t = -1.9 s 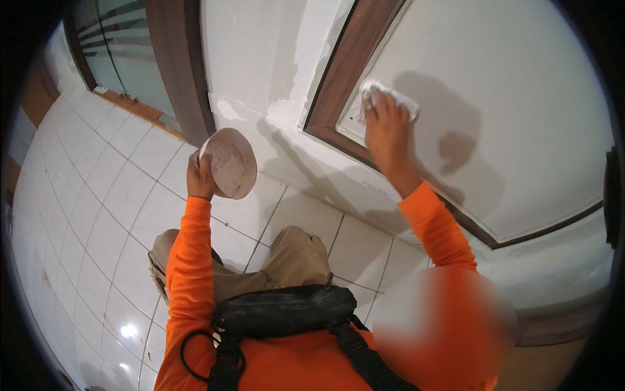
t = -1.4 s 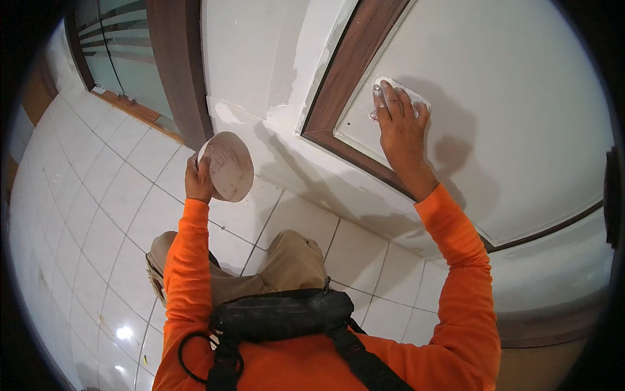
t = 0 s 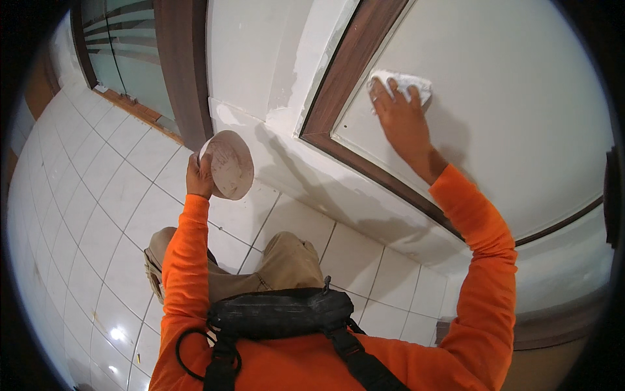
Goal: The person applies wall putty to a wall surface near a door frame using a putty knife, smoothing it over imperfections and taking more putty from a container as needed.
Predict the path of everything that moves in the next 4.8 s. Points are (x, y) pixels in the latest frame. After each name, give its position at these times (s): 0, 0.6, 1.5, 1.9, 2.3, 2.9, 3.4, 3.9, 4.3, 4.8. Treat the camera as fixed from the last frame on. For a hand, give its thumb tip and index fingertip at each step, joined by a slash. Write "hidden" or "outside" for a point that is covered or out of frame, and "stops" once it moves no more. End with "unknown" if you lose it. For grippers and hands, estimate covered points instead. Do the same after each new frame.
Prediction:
round plastic putty container: (228, 164) (228, 165) (226, 166) (226, 167) (228, 166) (225, 167) (226, 164) (229, 165) (231, 166) (239, 159)
flat putty-smeared scraper: (401, 89) (393, 99) (382, 113) (379, 114) (364, 141) (364, 144) (355, 138) (362, 159) (358, 150) (359, 164)
left hand: (207, 152)/(205, 151) (205, 153)/(205, 149) (203, 154)/(203, 152) (206, 154)/(205, 151) (205, 153)/(206, 151) (206, 154)/(206, 151) (207, 152)/(204, 150) (210, 153)/(209, 151) (210, 153)/(212, 151) (220, 146)/(221, 144)
right hand: (385, 110)/(375, 91) (372, 119)/(371, 98) (360, 133)/(361, 114) (356, 141)/(357, 120) (349, 159)/(346, 144) (353, 161)/(350, 146) (364, 144)/(362, 135) (371, 158)/(366, 154) (365, 168)/(365, 153) (375, 166)/(376, 153)

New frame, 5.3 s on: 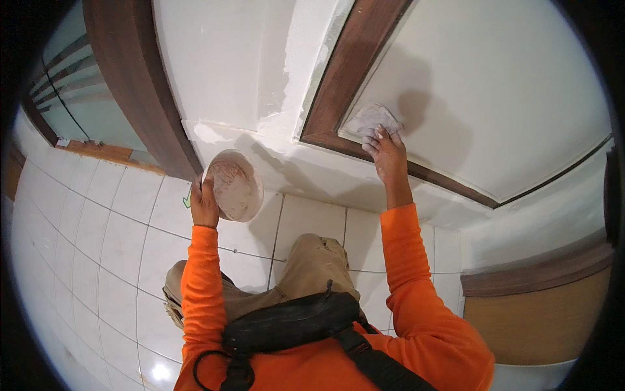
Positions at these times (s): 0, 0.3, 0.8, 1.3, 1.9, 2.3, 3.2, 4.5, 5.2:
round plastic putty container: (233, 186) (239, 186) (247, 182) (242, 188) (259, 180) (257, 191) (247, 198) (242, 194) (242, 195)
flat putty-smeared scraper: (374, 123) (368, 121) (377, 115) (386, 164) (389, 170) (404, 143) (382, 165) (362, 128) (360, 124)
left hand: (206, 179)/(210, 174) (213, 180)/(216, 175) (218, 174)/(222, 170) (215, 180)/(217, 175) (234, 173)/(227, 167) (232, 184)/(221, 179) (219, 195)/(215, 190) (216, 189)/(209, 186) (215, 190)/(206, 187)
right hand: (380, 130)/(377, 126) (374, 126)/(371, 123) (378, 121)/(381, 121) (398, 186)/(399, 167) (401, 197)/(402, 167) (419, 155)/(407, 137) (396, 161)/(386, 151) (370, 130)/(367, 121) (367, 125)/(369, 120)

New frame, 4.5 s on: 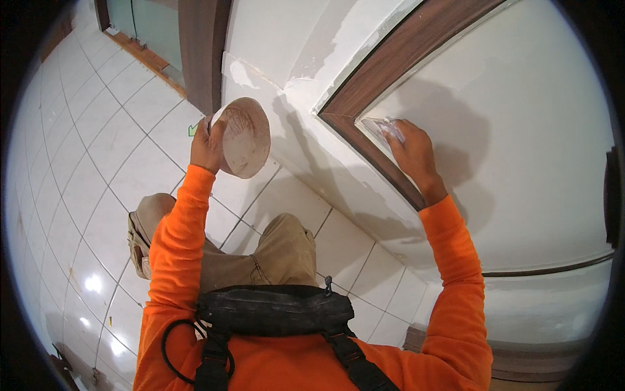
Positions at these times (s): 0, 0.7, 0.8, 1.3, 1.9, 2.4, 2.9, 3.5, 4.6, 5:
flat putty-smeared scraper: (383, 129) (382, 124) (388, 123) (442, 112) (377, 130) (422, 114) (408, 148) (378, 176) (434, 124) (391, 138)
right hand: (389, 133)/(391, 125) (388, 128)/(393, 125) (391, 127)/(397, 125) (445, 120)/(451, 118) (386, 139)/(388, 132) (426, 121)/(430, 120) (414, 151)/(419, 146) (383, 186)/(385, 176) (442, 126)/(446, 120) (395, 145)/(397, 138)

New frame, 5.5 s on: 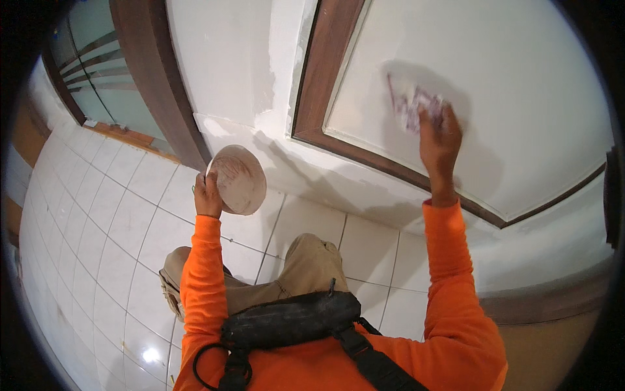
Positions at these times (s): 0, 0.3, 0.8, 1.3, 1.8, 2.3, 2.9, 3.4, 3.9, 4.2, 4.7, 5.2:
round plastic putty container: (237, 180) (241, 181) (242, 183) (305, 217) (329, 242) (356, 233) (403, 248) (424, 240) (443, 236) (446, 243) (418, 237) (394, 237)
flat putty-smeared scraper: (412, 104) (374, 180) (404, 173) (433, 234) (471, 243) (488, 216) (482, 251) (481, 283) (445, 254) (429, 258) (469, 266) (511, 234)
left hand: (211, 172)/(213, 171) (215, 171)/(219, 171) (215, 173)/(219, 170) (266, 200)/(282, 193) (300, 228)/(314, 219) (335, 214)/(345, 213) (391, 221)/(398, 226) (412, 211)/(419, 222) (442, 222)/(441, 220) (450, 231)/(447, 225) (410, 211)/(413, 216) (382, 210)/(385, 216)
right hand: (424, 109)/(428, 104) (381, 187)/(385, 177) (403, 184)/(404, 176) (429, 234)/(425, 227) (474, 246)/(472, 241) (490, 221)/(490, 217) (489, 256)/(487, 254) (481, 284)/(478, 273) (450, 272)/(448, 265) (430, 270)/(430, 265) (479, 271)/(477, 259) (506, 237)/(512, 234)

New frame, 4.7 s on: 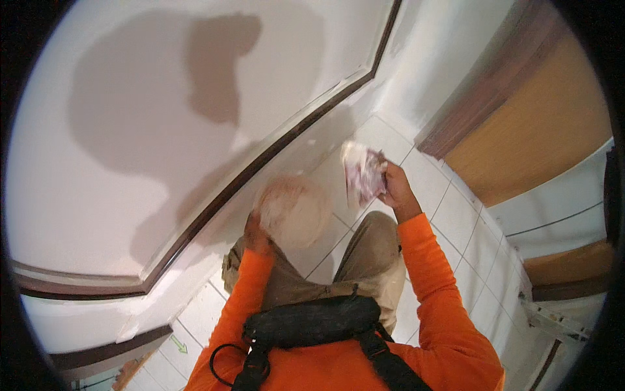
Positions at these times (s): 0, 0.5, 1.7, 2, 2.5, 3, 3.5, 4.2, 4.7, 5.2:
round plastic putty container: (292, 211) (278, 235) (297, 211) (337, 189) (338, 179) (325, 183) (321, 188) hidden hidden hidden
flat putty-smeared scraper: (362, 175) (373, 84) (371, 92) (377, 80) (359, 70) (302, 128) (360, 94) (359, 85) (361, 80) (352, 77)
left hand: (257, 209)/(267, 203) (238, 243)/(252, 232) (258, 213)/(267, 204) (308, 188)/(308, 183) (316, 173)/(316, 172) (303, 181)/(299, 176) (301, 185)/(297, 180) unknown
right hand: (378, 167)/(363, 157) (371, 93)/(373, 83) (377, 83)/(369, 80) (380, 73)/(380, 77) (365, 72)/(369, 72) (317, 120)/(310, 114) (376, 91)/(367, 86) (365, 83)/(361, 87) (362, 78)/(359, 85) (343, 77)/(350, 80)

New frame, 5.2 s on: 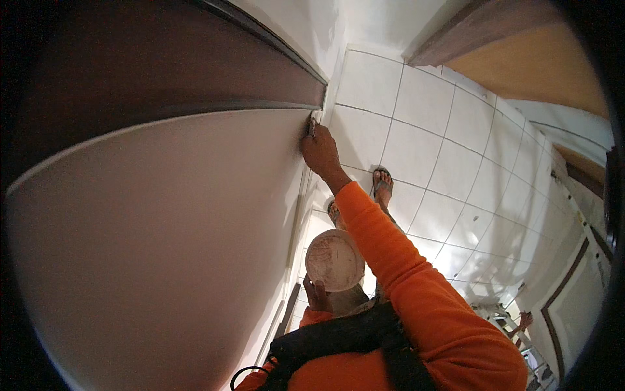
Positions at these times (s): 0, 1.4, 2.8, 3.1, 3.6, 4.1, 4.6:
round plastic putty container: hidden (320, 270) (320, 264) (320, 264) (320, 267) (324, 269) (327, 259)
flat putty-smeared scraper: (312, 125) (319, 134) (310, 134) (339, 162) (331, 144) (326, 158) (313, 189)
right hand: (307, 142)/(312, 123) (325, 132)/(318, 131) (302, 150)/(310, 151) (349, 170)/(343, 163) (344, 153)/(338, 145) (333, 150)/(334, 149) (321, 175)/(319, 183)

